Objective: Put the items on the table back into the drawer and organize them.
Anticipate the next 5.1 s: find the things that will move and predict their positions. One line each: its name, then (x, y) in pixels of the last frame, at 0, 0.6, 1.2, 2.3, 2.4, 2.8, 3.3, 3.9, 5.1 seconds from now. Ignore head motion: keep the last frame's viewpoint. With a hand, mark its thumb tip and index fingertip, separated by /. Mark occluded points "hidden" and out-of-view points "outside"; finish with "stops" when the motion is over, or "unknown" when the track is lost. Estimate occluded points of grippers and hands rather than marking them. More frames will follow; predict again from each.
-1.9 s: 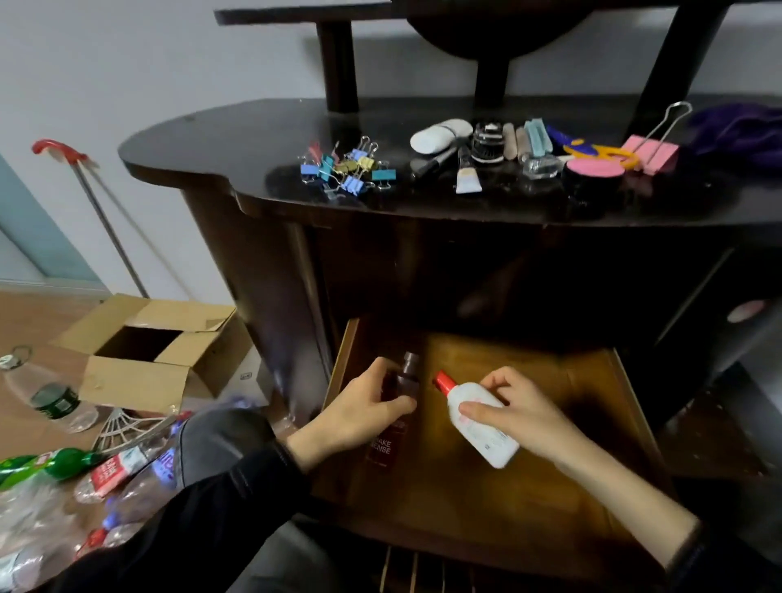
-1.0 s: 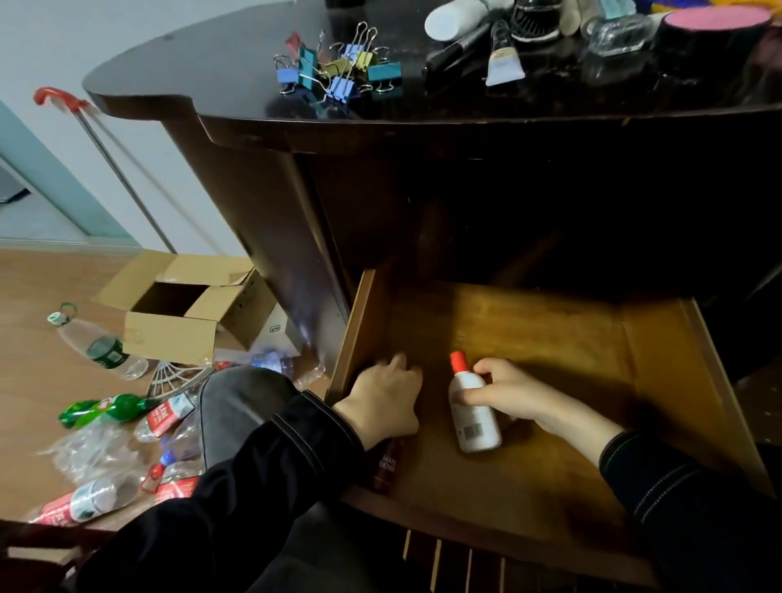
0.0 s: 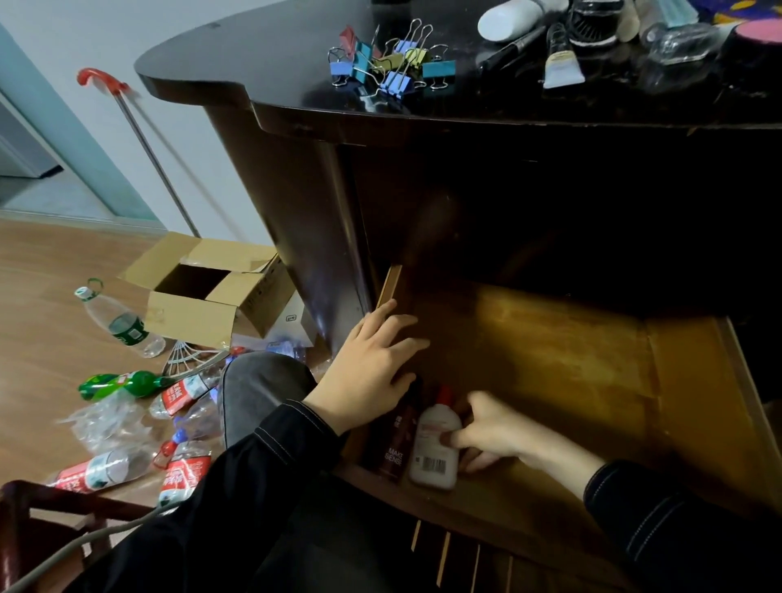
white capsule-shaped bottle with silver band: (518, 16) (518, 16) (518, 16) (518, 16) (518, 16) (518, 16) outside outside outside
black and white stapler: (595, 21) (595, 21) (595, 21) (595, 21) (595, 21) (595, 21) (595, 21) hidden outside
left hand: (411, 376)/(427, 343) (408, 371)/(413, 362) (402, 399)/(396, 381) (455, 309)/(449, 275) (466, 247)/(457, 218) outside outside outside outside
right hand: (441, 440)/(451, 411) (427, 458)/(440, 399) (430, 464)/(436, 395) (519, 287)/(513, 258) (573, 169)/(565, 142) (614, 33)/(604, 40) outside/(623, 17) outside outside

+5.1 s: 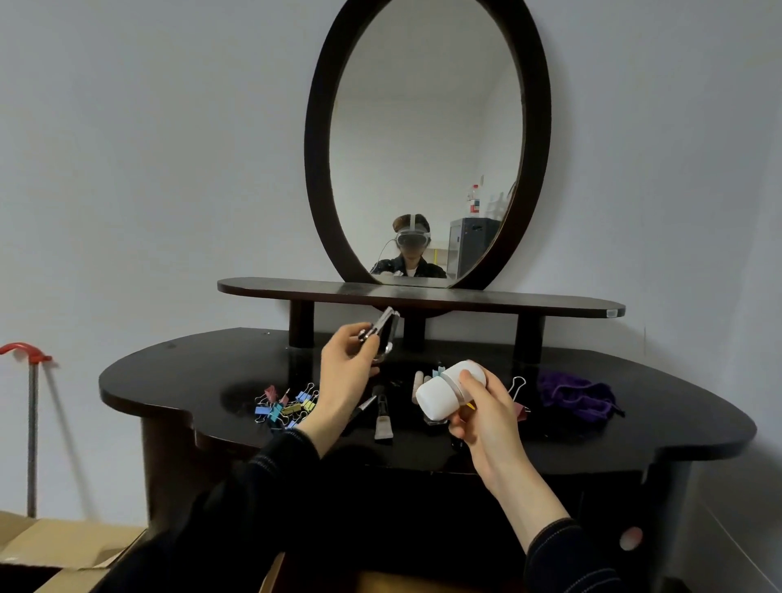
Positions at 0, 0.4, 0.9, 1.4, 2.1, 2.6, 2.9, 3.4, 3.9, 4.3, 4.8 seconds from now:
white capsule-shaped bottle with silver band: (451, 390) (421, 439) outside outside outside stops
black and white stapler: (380, 333) (368, 396) outside outside outside outside outside outside outside outside hidden
left hand: (374, 340)/(375, 330) (361, 406)/(344, 410) outside outside outside outside outside outside outside outside (419, 407)/(406, 432)
right hand: (460, 375)/(457, 365) (426, 415)/(423, 390) outside outside outside outside outside outside outside outside (463, 394)/(457, 394)

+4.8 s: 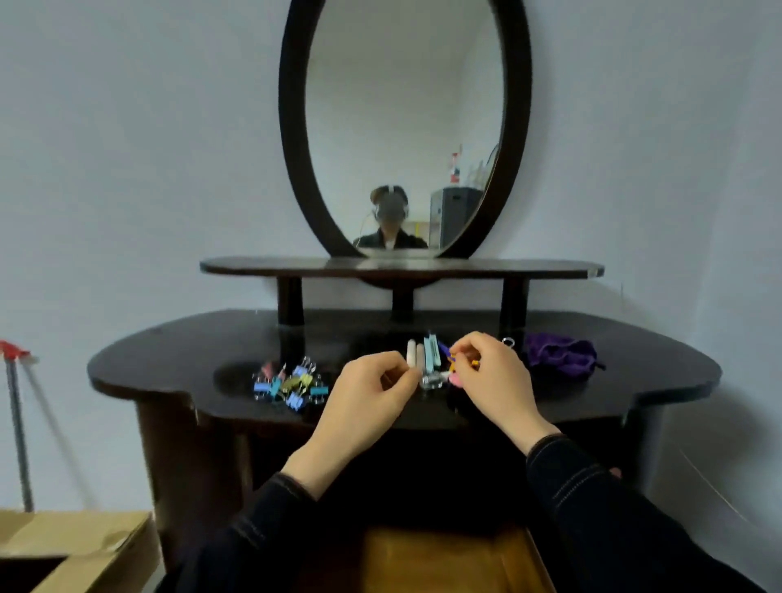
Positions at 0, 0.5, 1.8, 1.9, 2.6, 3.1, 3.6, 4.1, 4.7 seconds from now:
light blue sealing clip: (435, 351) hidden (483, 333) (489, 331) (528, 458) outside outside outside outside
light blue sealing clip: (428, 353) (437, 341) (461, 340) (456, 337) (454, 471) (463, 586) outside outside outside
left hand: (417, 371)/(406, 394) (452, 357)/(427, 342) (465, 354)/(460, 344) (458, 343)/(456, 335) (460, 482)/(468, 484) (465, 588)/(472, 582) outside outside (442, 591)/(445, 580)
right hand: (457, 357)/(451, 357) (474, 347)/(468, 347) (482, 316)/(472, 333) (495, 316)/(483, 335) (517, 422)/(500, 426) (502, 569)/(505, 587) (489, 578)/(504, 537) outside/(484, 577) outside

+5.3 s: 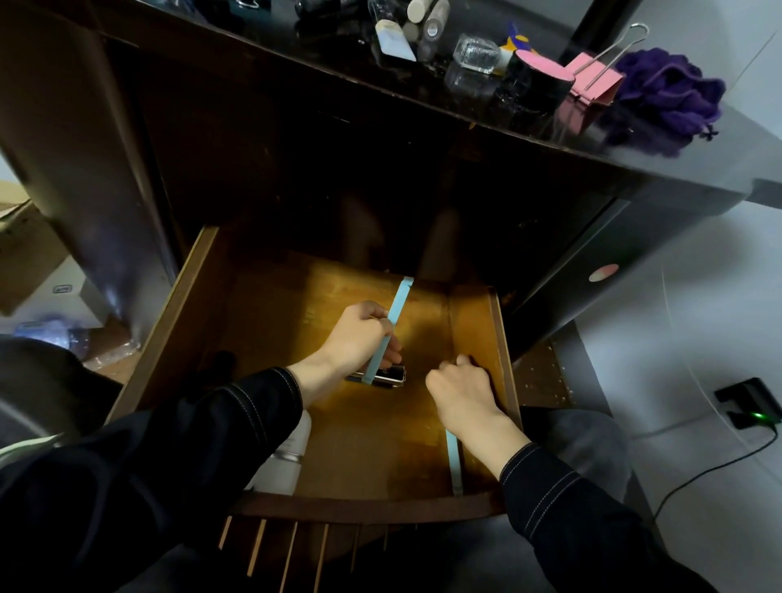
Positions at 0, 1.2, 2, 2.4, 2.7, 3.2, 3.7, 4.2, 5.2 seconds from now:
black and white stapler: (378, 374) (378, 374) (378, 374) (378, 374) (391, 374) (389, 374) (384, 373) (383, 382) (417, 398)
light blue sealing clip: (387, 330) (388, 343) (435, 413) (429, 404) (444, 427) (451, 445) stops
left hand: (384, 325)/(390, 318) (387, 339)/(391, 331) (380, 361)/(391, 350) (393, 364)/(396, 351) (381, 363)/(392, 355) (383, 362)/(392, 354) (369, 366)/(382, 351) (362, 378)/(374, 367) (363, 376)/(378, 359)
right hand: (454, 396)/(440, 385) (439, 378)/(432, 352) (433, 369)/(420, 356) (428, 356)/(418, 352) (441, 377)/(431, 373) (462, 393)/(443, 393) (455, 392)/(442, 392) (420, 354)/(413, 340) (400, 385)/(410, 346)

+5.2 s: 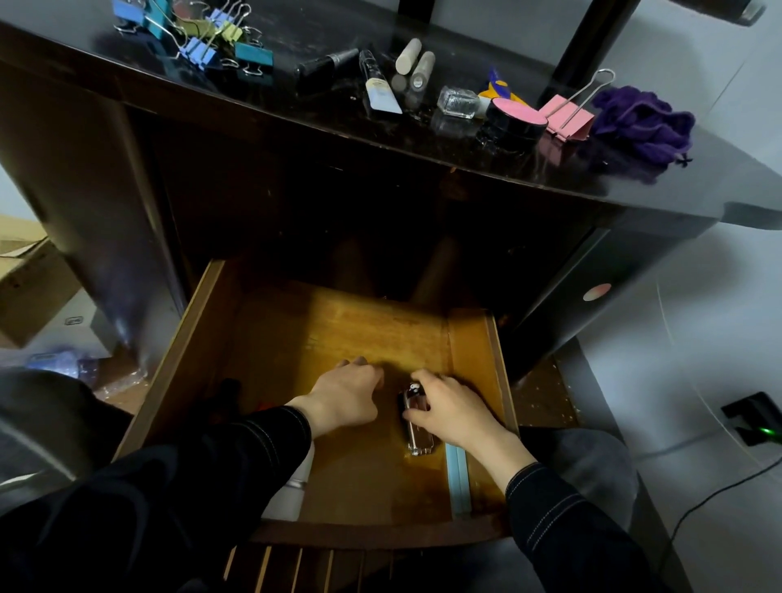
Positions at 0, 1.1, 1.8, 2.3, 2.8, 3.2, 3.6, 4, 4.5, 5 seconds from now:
black and white stapler: (418, 421) hidden hidden hidden hidden hidden (418, 438) (418, 438) (398, 444) (365, 445)
blue and orange scissors: (500, 87) (500, 87) (498, 84) (513, 102) outside (608, 38) (503, 255) (443, 368) (431, 386) (426, 400)
round black jar with pink lid: (516, 122) (516, 122) (501, 114) (489, 110) (479, 102) stops
left hand: (365, 400)/(379, 382) (467, 63)/(471, 51) (476, 132)/(516, 82) (476, 133)/(515, 84) (471, 128)/(489, 79) (457, 23)/outside (478, 289)/(499, 264) (421, 378)/(420, 381) (412, 452)/(406, 427) (388, 428)/(394, 410)
right hand: (402, 408)/(410, 369) (562, 104)/(552, 91) (535, 103)/(505, 96) (527, 110)/(508, 85) outside (727, 29)/(701, 26) (576, 212)/(560, 199) (457, 328)/(450, 317) (426, 342)/(422, 336) (427, 356)/(426, 358)

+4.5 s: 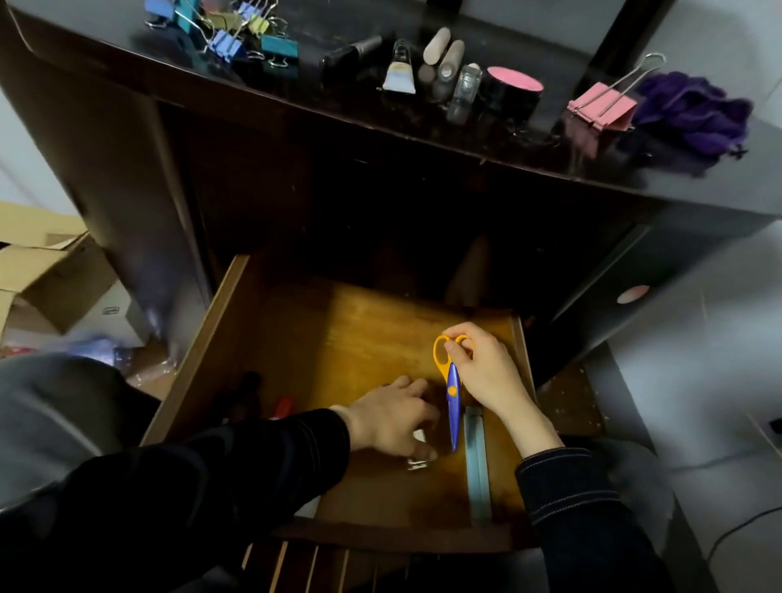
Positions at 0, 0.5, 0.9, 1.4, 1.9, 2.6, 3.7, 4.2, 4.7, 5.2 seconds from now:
black and white stapler: (417, 445) (384, 445) (385, 447) (390, 446) (390, 446) (390, 446) (431, 452) (450, 480) (454, 486) (453, 487)
blue and orange scissors: (452, 388) (446, 401) (449, 410) (452, 410) (462, 413) stops
left hand: (431, 454)/(426, 428) (407, 428)/(414, 410) (416, 434)/(420, 405) (449, 441)/(443, 379) (461, 445)/(451, 382) (458, 434)/(451, 371) (424, 465)/(434, 398) (440, 493)/(447, 426) (445, 500)/(454, 431) (445, 501)/(453, 434)
right hand: (448, 342)/(444, 336) (449, 356)/(448, 358) (461, 361)/(457, 343) (488, 350)/(483, 352) stops

